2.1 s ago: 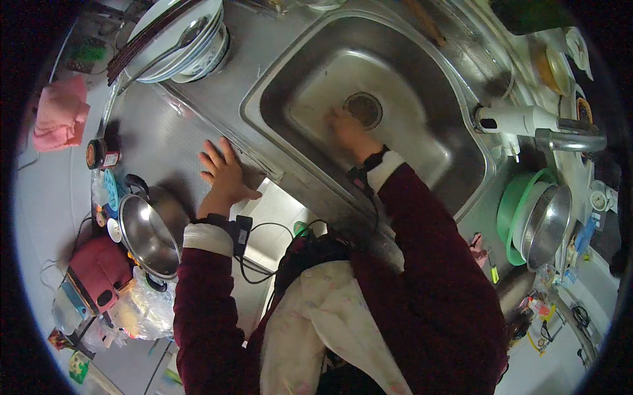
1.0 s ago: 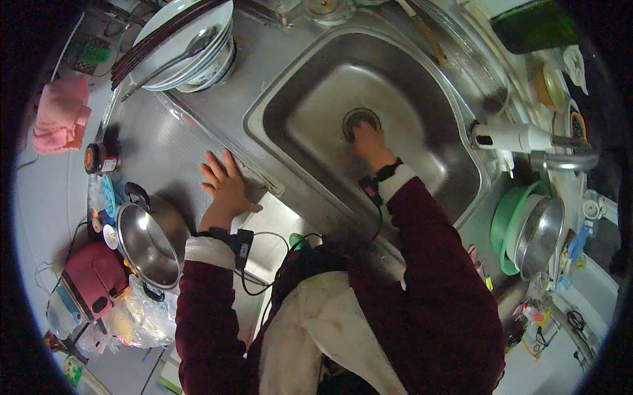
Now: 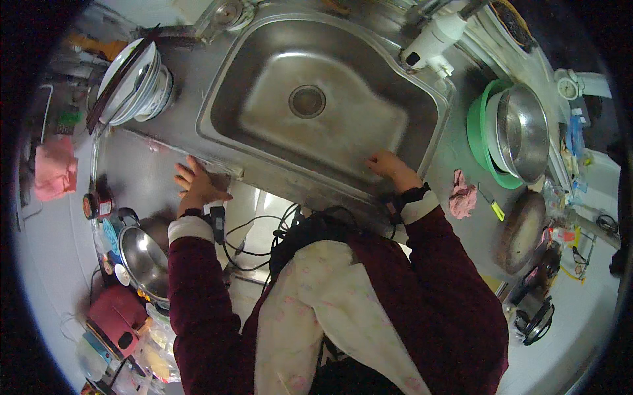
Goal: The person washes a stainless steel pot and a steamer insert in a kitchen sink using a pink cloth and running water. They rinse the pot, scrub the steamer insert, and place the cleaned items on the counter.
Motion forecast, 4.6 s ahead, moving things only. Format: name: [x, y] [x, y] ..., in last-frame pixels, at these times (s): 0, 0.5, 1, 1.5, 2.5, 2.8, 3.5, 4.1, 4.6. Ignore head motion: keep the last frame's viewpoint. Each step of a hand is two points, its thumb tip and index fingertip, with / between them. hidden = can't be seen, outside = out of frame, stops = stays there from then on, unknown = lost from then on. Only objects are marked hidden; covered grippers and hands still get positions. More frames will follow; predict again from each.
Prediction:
right hand: [364, 165]/[372, 165] [377, 140]/[383, 131] [311, 113]/[310, 108] [319, 113]/[317, 109] [313, 111]/[310, 103] [311, 116]/[313, 107] [314, 116]/[313, 106] [316, 112]/[319, 109] [319, 113]/[320, 109]

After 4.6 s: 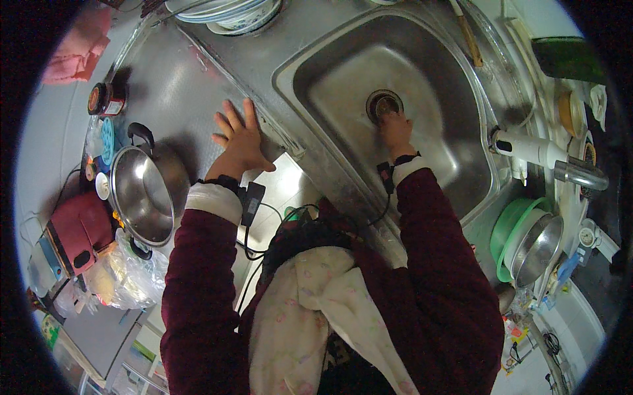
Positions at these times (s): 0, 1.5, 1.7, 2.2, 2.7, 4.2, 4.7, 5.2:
small metal sink strainer basket: [385, 106] [433, 203] [424, 215] [431, 215] [430, 210] [434, 225] [432, 210] [433, 205]
olive-yellow cabinet door: hidden hidden hidden [207, 269] [207, 269] [202, 230] [206, 226] [206, 226]
left hand: [270, 168]/[245, 102] [267, 187]/[253, 154] [227, 239]/[224, 224] [218, 289]/[215, 281] [231, 311]/[232, 308] [240, 241]/[218, 221] [243, 286]/[239, 276] [273, 311]/[275, 307]
right hand: [384, 122]/[386, 118] [422, 212]/[428, 208] [416, 222]/[420, 221] [422, 218]/[428, 214] [427, 216]/[430, 203] [434, 232]/[437, 228] [432, 219]/[436, 216] [429, 212]/[434, 207]

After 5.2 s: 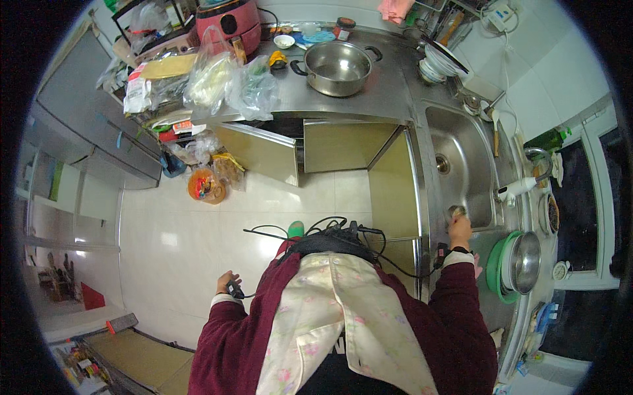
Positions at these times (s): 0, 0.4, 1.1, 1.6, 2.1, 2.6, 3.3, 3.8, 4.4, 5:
small metal sink strainer basket: [457, 212] [460, 206] [453, 213] [457, 209] [368, 152] [197, 168] [207, 181] [211, 183] [214, 184] [189, 182]
left hand: [230, 270]/[233, 271] [222, 286]/[223, 283] [222, 287]/[219, 285] [217, 292]/[218, 289] [199, 293]/[201, 289] [213, 340]/[215, 338] [257, 344]/[268, 348] [252, 341]/[261, 345] [252, 340]/[258, 343] [242, 348]/[249, 350]
right hand: [452, 219]/[455, 220] [455, 212]/[459, 214] [454, 214]/[457, 217] [458, 212]/[462, 214] [380, 168]/[381, 161] [210, 175]/[208, 172] [215, 182]/[215, 183] [222, 185]/[223, 186] [223, 185]/[223, 186] [200, 183]/[201, 183]

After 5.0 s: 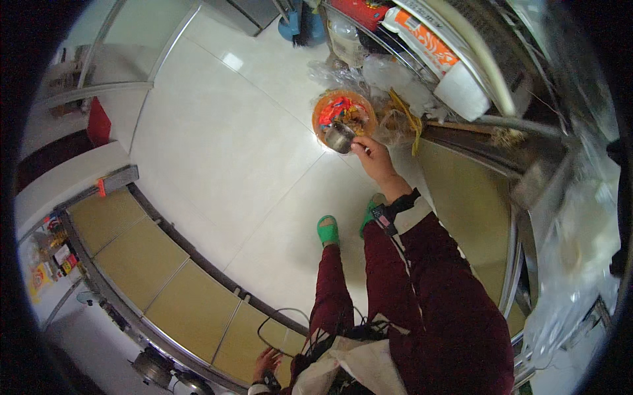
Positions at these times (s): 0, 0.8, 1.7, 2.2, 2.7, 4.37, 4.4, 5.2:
small metal sink strainer basket: [339, 137] [494, 366] [493, 357] [506, 325] [509, 331] stops
stainless steel pot with black handles: [580, 301] [580, 301] [580, 301] [580, 301] [580, 301] [581, 300] [582, 299] [552, 365]
left hand: [269, 351]/[270, 346] [207, 265]/[205, 254] [456, 297]/[449, 281] [500, 270]/[495, 257] [467, 231]/[470, 216] [568, 299]/[551, 290] [567, 298]/[553, 291] [554, 358]/[568, 344]
right hand: [353, 145]/[353, 142] [478, 371]/[484, 370] [492, 359]/[490, 356] [501, 325]/[499, 323] [491, 380]/[488, 374] [483, 390]/[485, 383] [482, 391]/[484, 384] [507, 370]/[509, 363]

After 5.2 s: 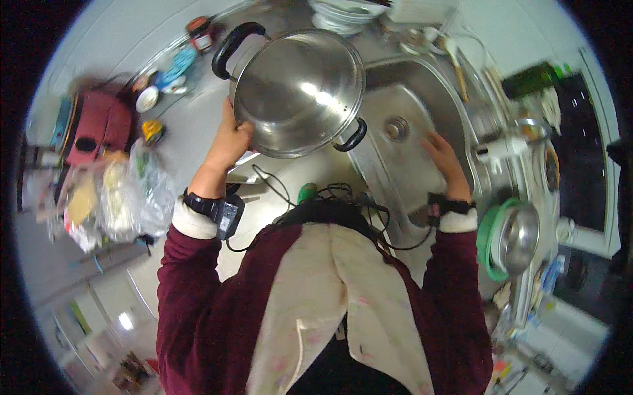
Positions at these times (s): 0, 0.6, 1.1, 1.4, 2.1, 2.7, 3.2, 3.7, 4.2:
stainless steel pot with black handles: [297, 93] [404, 98] [419, 121] [417, 115] [408, 120] [404, 113] [415, 117] [415, 115] [427, 122]
left hand: [251, 120]/[239, 95] [372, 149]/[372, 147] [366, 159]/[364, 164] [369, 155]/[366, 159] [351, 154]/[350, 154] [353, 149]/[349, 150] [359, 150]/[361, 148] [364, 152]/[369, 140] [373, 151]/[378, 143]
right hand: [424, 143]/[427, 134] [403, 139]/[399, 130] [422, 144]/[422, 137] [380, 145]/[373, 142] [378, 142]/[372, 135] [354, 136]/[353, 128] [366, 149]/[356, 140] [406, 130]/[408, 118] [416, 134]/[423, 120]

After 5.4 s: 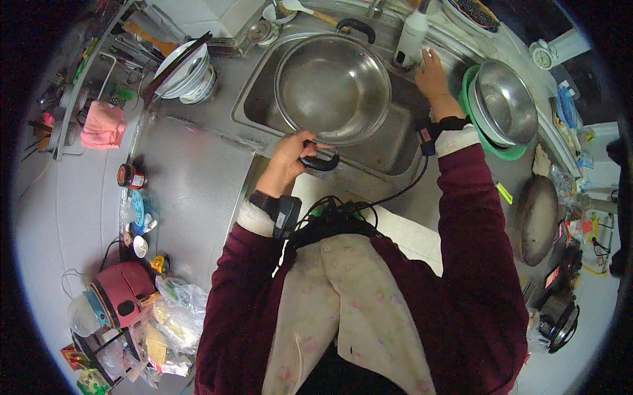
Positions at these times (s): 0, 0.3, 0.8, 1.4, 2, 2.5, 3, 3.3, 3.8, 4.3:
stainless steel pot with black handles: [332, 90] [343, 76] [334, 67] [333, 70] [326, 77] [326, 97] [371, 94] [385, 96] [375, 99] [366, 101]
left hand: [310, 133]/[309, 139] [324, 118]/[323, 122] [322, 117]/[318, 125] [314, 117]/[312, 112] [307, 121]/[305, 113] [288, 134]/[283, 138] [305, 103]/[312, 103] [337, 108]/[336, 108] [324, 98]/[318, 98] [310, 95]/[303, 94]
right hand: [419, 63]/[419, 49] [416, 86]/[415, 65] [378, 90]/[375, 82] [348, 117]/[338, 101] [343, 124]/[332, 109] [394, 78]/[396, 68] [434, 69]/[418, 66] [445, 84]/[432, 74] [444, 110]/[424, 120] [436, 113]/[417, 107]

